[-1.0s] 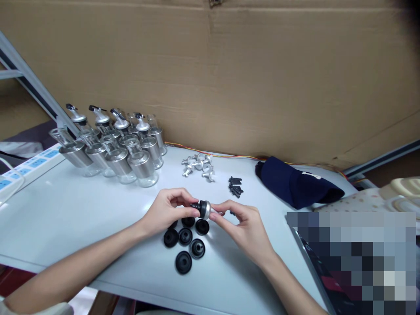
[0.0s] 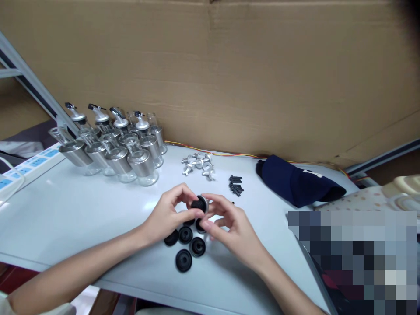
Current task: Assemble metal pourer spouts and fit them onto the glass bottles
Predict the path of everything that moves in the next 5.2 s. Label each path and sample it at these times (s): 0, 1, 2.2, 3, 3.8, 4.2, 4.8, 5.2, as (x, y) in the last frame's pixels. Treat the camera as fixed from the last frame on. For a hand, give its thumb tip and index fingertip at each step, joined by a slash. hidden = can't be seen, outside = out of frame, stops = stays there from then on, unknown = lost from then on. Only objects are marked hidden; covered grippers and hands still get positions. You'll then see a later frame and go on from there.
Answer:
black rubber stopper: (199, 206) (204, 213) (203, 223) (202, 224) (208, 214) (205, 216) (203, 216) (201, 215)
metal pourer spout: (205, 205) (205, 205) (204, 214) hidden (208, 203) (204, 205) stops
left hand: (203, 208)/(194, 203) (205, 221)/(205, 205) (204, 228)/(207, 216) (197, 230)/(204, 220) (206, 226)/(210, 206) (205, 222)/(210, 206) stops
right hand: (202, 217)/(200, 199) (205, 218)/(198, 209) (203, 230)/(196, 216) (203, 229)/(198, 220) (205, 218)/(211, 209) (203, 222)/(206, 214) (243, 193)/(241, 195) (242, 192)/(239, 195)

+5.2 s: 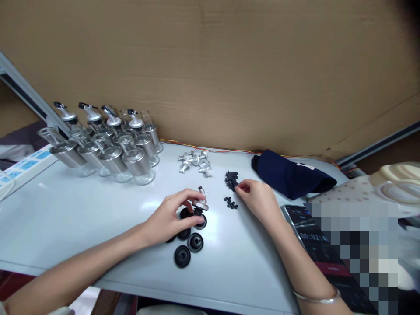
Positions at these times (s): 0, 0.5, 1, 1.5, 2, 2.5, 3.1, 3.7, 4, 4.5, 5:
black rubber stopper: (198, 212) (197, 212) (199, 216) (199, 216) (199, 216) (199, 216) (199, 212) (207, 208) (215, 204) (216, 194) (175, 157)
metal pourer spout: (201, 201) (200, 201) (202, 205) (203, 206) (203, 206) (202, 205) (201, 200) (205, 197) (214, 192) (217, 183) (177, 144)
black spout lever: (234, 186) (233, 185) (205, 190) (207, 191) (206, 191) (205, 192) (199, 184) (202, 183) (215, 179) (222, 171) (181, 131)
glass bottle with steel sleeve: (137, 163) (137, 163) (137, 163) (137, 163) (137, 163) (137, 163) (137, 163) (137, 163) (138, 165) (177, 183) (174, 185)
left hand: (203, 218)/(204, 200) (202, 218)/(200, 187) (202, 223)/(200, 178) (202, 223)/(205, 185) (201, 223)/(206, 184) (202, 225)/(205, 186) (194, 203)/(207, 200) (160, 169)/(151, 152) (140, 152)/(122, 134) (177, 179)/(172, 156) (182, 185)/(171, 152)
right hand: (239, 188)/(236, 191) (239, 188)/(238, 192) (215, 195)/(214, 203) (214, 198)/(214, 205) (202, 218)/(204, 192) (202, 215)/(207, 202) (203, 216)/(202, 201) (206, 211)/(205, 198) (213, 206)/(212, 195) (213, 199)/(208, 185) (176, 172)/(166, 142)

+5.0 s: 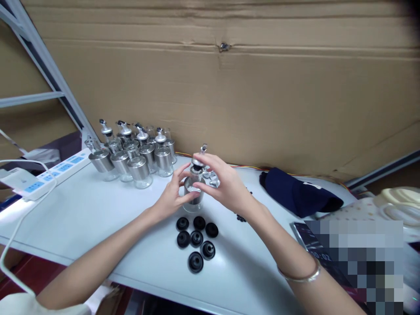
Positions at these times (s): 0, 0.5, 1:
metal pourer spout: (199, 158) (199, 166) (200, 169)
black spout lever: (204, 148) (203, 155) (203, 161)
left hand: (199, 194)/(191, 164) (201, 202)/(193, 163) (201, 203)/(194, 162)
right hand: (197, 181)/(192, 156) (197, 180)/(191, 167) (195, 185)/(190, 170)

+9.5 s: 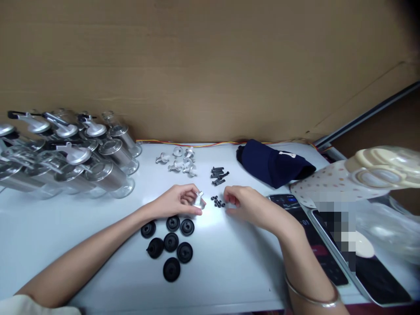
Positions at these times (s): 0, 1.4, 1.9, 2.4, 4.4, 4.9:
left hand: (203, 214)/(198, 203) (201, 212)/(199, 205) (200, 214)/(199, 205) (201, 213)/(199, 205) (199, 221)/(197, 215) (200, 212)/(199, 209)
right hand: (234, 209)/(227, 206) (210, 192)/(204, 193) (208, 193)/(201, 193) (209, 194)/(202, 192) (207, 201)/(198, 204) (212, 193)/(209, 193)

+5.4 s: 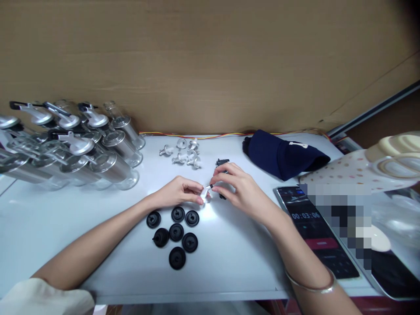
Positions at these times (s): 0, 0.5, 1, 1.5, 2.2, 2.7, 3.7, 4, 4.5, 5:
metal pourer spout: (206, 194) (205, 194) (206, 192) (205, 193) (205, 196) (219, 175) (222, 183) (219, 183) (217, 183) (214, 187)
black rubber stopper: (192, 219) (192, 219) (192, 219) (192, 219) (192, 219) (192, 218) (200, 180) (202, 182) (206, 183) (204, 187)
left hand: (205, 204)/(204, 202) (205, 205)/(202, 204) (204, 200)/(207, 196) (203, 202)/(202, 201) (205, 205)/(207, 199) (197, 225)/(194, 206) (197, 187)/(198, 177) (199, 186)/(201, 180) (204, 189)/(209, 181) (206, 192)/(209, 187)
right hand: (214, 186)/(210, 188) (212, 186)/(209, 189) (213, 186)/(210, 185) (209, 187)/(210, 194) (205, 191)/(202, 191) (227, 173)/(222, 174) (224, 184)/(233, 184) (221, 185)/(229, 185) (218, 187)/(223, 187) (214, 190)/(222, 192)

